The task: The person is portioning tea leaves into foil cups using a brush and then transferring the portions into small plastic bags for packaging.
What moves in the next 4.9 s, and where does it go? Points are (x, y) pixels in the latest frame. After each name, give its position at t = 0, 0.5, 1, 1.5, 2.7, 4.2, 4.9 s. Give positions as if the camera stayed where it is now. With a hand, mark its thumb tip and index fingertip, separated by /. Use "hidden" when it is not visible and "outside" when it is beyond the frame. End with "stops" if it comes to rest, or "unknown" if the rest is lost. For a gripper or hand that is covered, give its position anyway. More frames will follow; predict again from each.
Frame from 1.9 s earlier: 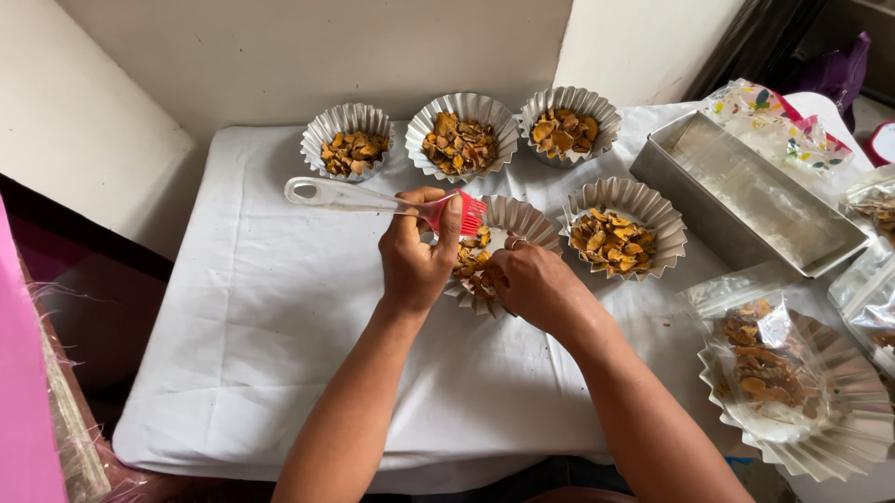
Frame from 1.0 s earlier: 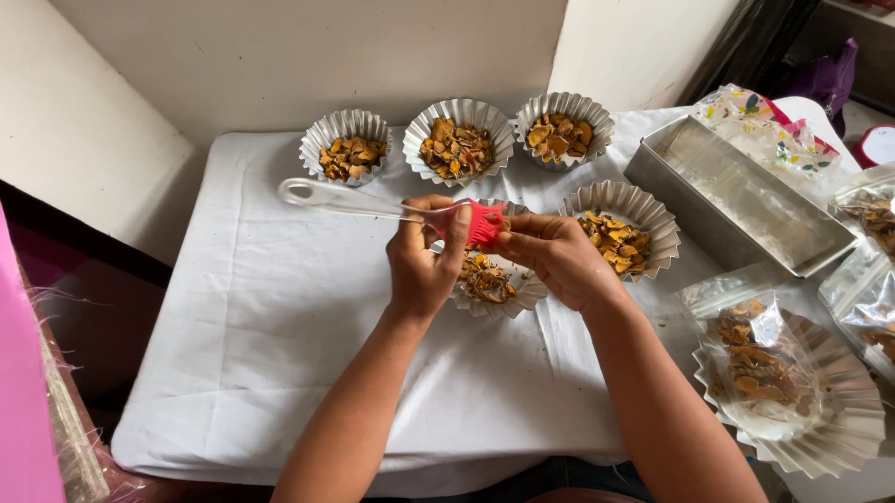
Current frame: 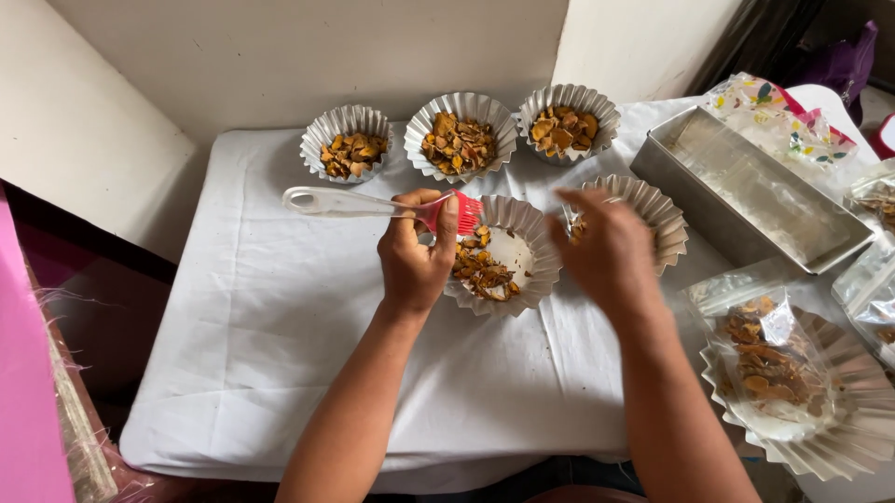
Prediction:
red silicone brush with clear handle: (386, 207) (390, 207) (367, 218) (398, 217) (383, 204) (391, 215) (387, 216)
left hand: (453, 204)/(437, 198) (456, 205)/(440, 198) (446, 211)/(435, 205) (466, 216)/(451, 211) (454, 205)/(436, 197) (464, 213)/(449, 208) (460, 212)/(443, 204)
right hand: (547, 223)/(557, 195) (493, 277)/(497, 272) (511, 216)/(508, 208) (515, 215)/(511, 205) (499, 265)/(496, 258) (612, 207)/(610, 206) (475, 296)/(481, 240)

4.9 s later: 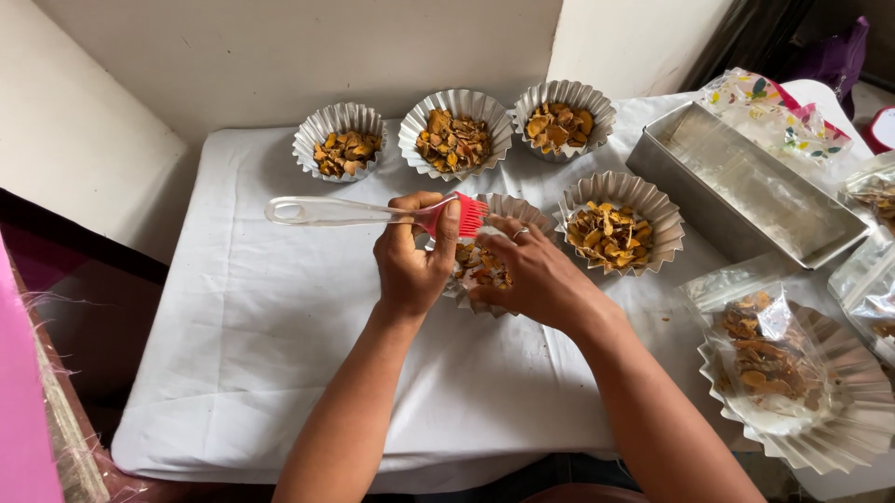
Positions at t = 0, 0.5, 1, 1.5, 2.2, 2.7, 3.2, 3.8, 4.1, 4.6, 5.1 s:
red silicone brush with clear handle: (380, 214) (384, 212) (379, 212) (378, 211) (380, 203) (390, 206) (381, 209) (377, 210) (379, 209) (375, 196) (382, 204)
right hand: (471, 294)/(476, 238) (487, 284)/(490, 274) (499, 251)/(489, 245) (505, 218)/(498, 196) (593, 173)/(585, 158) (610, 198)/(599, 182) (465, 287)/(465, 283) (494, 285)/(495, 270) (490, 274)/(488, 261) (498, 221)/(493, 212) (489, 236)/(487, 225)

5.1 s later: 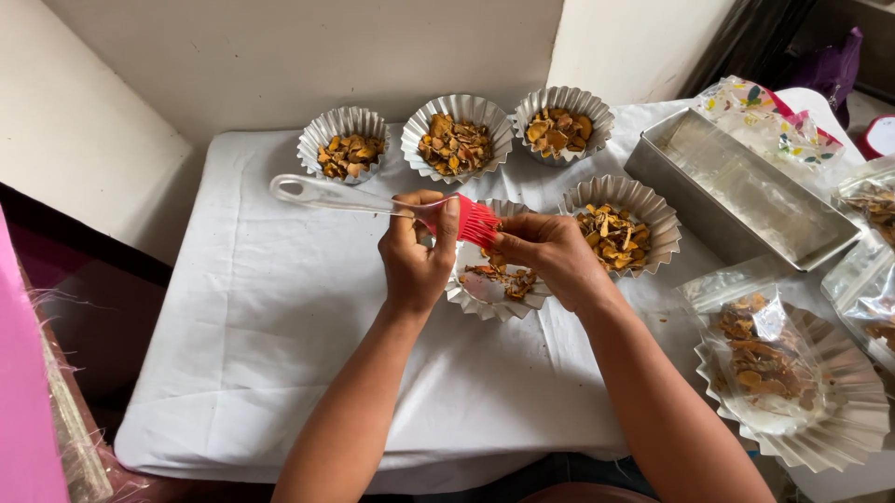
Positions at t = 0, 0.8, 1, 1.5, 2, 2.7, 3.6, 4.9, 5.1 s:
right hand: (491, 238)/(489, 228) (595, 223)/(591, 205) (549, 231)/(540, 209) (490, 278)/(492, 279) (509, 293)/(506, 284) (496, 226)/(499, 220) (591, 202)/(592, 196) (484, 274)/(478, 248) (472, 283)/(474, 265)

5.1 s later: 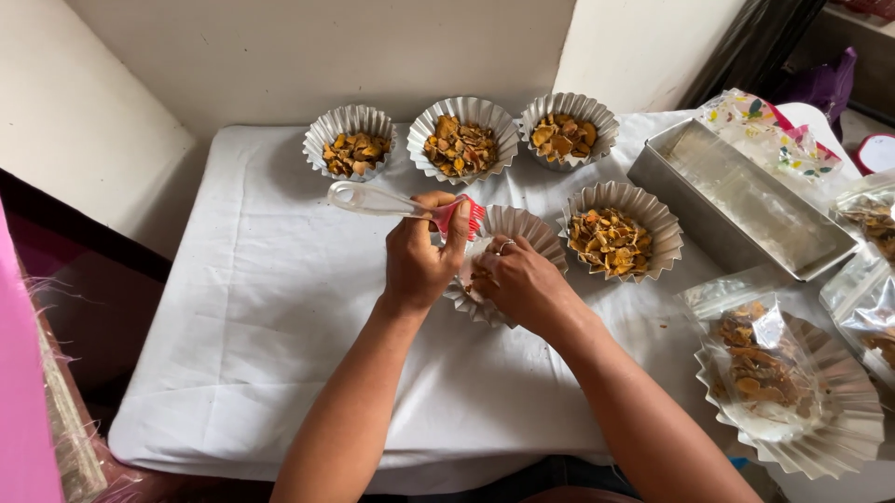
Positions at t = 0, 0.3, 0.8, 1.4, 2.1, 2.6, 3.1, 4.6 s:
red silicone brush with clear handle: (408, 207) (411, 205) (387, 195) (410, 189) (408, 188) (395, 184) (394, 186) (403, 181)
left hand: (467, 205)/(454, 200) (469, 206)/(457, 202) (456, 200)/(441, 198) (466, 204)/(449, 198) (464, 204)/(449, 195) (461, 200)/(447, 197) (462, 199)/(446, 197) (447, 199)/(436, 197)
right hand: (475, 285)/(477, 267) (484, 275)/(484, 270) (513, 217)/(511, 204) (602, 213)/(600, 207) (498, 289)/(488, 278) (500, 263)/(493, 252) (576, 215)/(575, 205) (481, 270)/(466, 258)

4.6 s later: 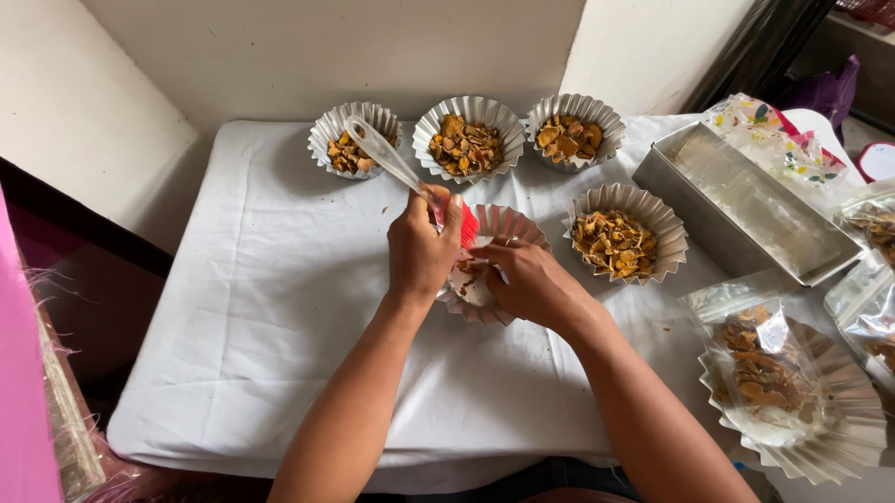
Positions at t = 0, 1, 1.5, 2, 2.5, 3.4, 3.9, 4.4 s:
red silicone brush with clear handle: (411, 179) (399, 178) (399, 178) (377, 186) (387, 189) (391, 183) (345, 189) (359, 187)
fluted metal cup: (492, 263) (492, 263) (492, 263) (492, 263) (492, 263) (502, 272) (603, 261) outside
left hand: (456, 198)/(444, 196) (442, 189)/(430, 186) (444, 189)/(434, 187) (439, 190)/(433, 188) (454, 198)/(446, 197) (453, 195)/(443, 196) (418, 185)/(413, 185) (427, 189)/(420, 193)
right hand: (487, 271)/(472, 258) (471, 289)/(464, 284) (482, 287)/(478, 285) (501, 238)/(500, 229) (530, 224)/(533, 210) (520, 336)/(518, 319) (591, 337)/(586, 324) outside

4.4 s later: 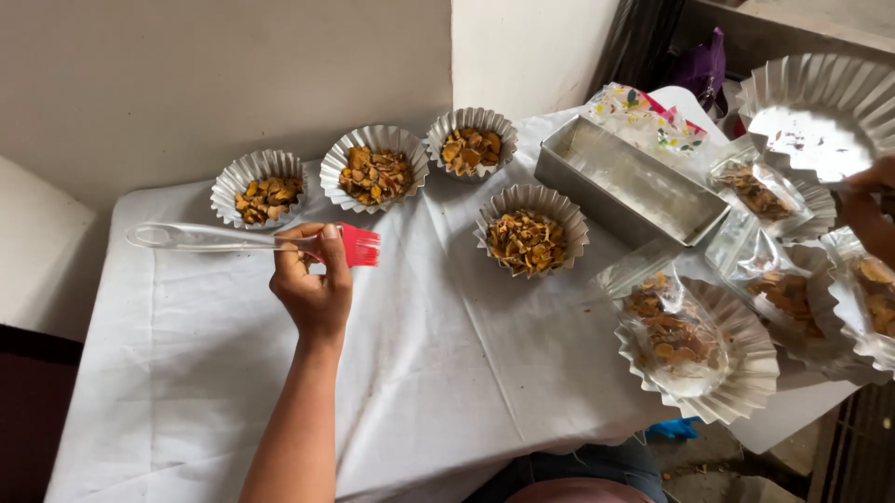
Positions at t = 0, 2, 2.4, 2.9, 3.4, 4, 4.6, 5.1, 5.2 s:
red silicone brush with clear handle: (257, 242) (297, 166) (286, 176) stops
fluted metal cup: (821, 119) (699, 142) stops
fluted metal cup of dried slices: (531, 231) (531, 231) (531, 231) (457, 240) (372, 265) (358, 261) stops
empty clear zip bag: hidden hidden (643, 182) (645, 188) (435, 139) (381, 238) (383, 251) (387, 244) (387, 243)
left hand: (327, 230)/(323, 235) (276, 192)/(284, 177) (425, 224)/(428, 206) (426, 273)/(430, 272) (344, 307)/(350, 279) (376, 241)/(369, 219) (394, 265)/(368, 237) (393, 262)/(371, 226) (394, 264)/(374, 228)
right hand: (849, 191)/(861, 210) (756, 238)/(755, 211) (664, 204)/(674, 175) (668, 175)/(681, 170) (503, 123)/(496, 119) (399, 289)/(411, 172) (399, 273)/(398, 191) (404, 272)/(407, 181) (406, 271)/(410, 181)

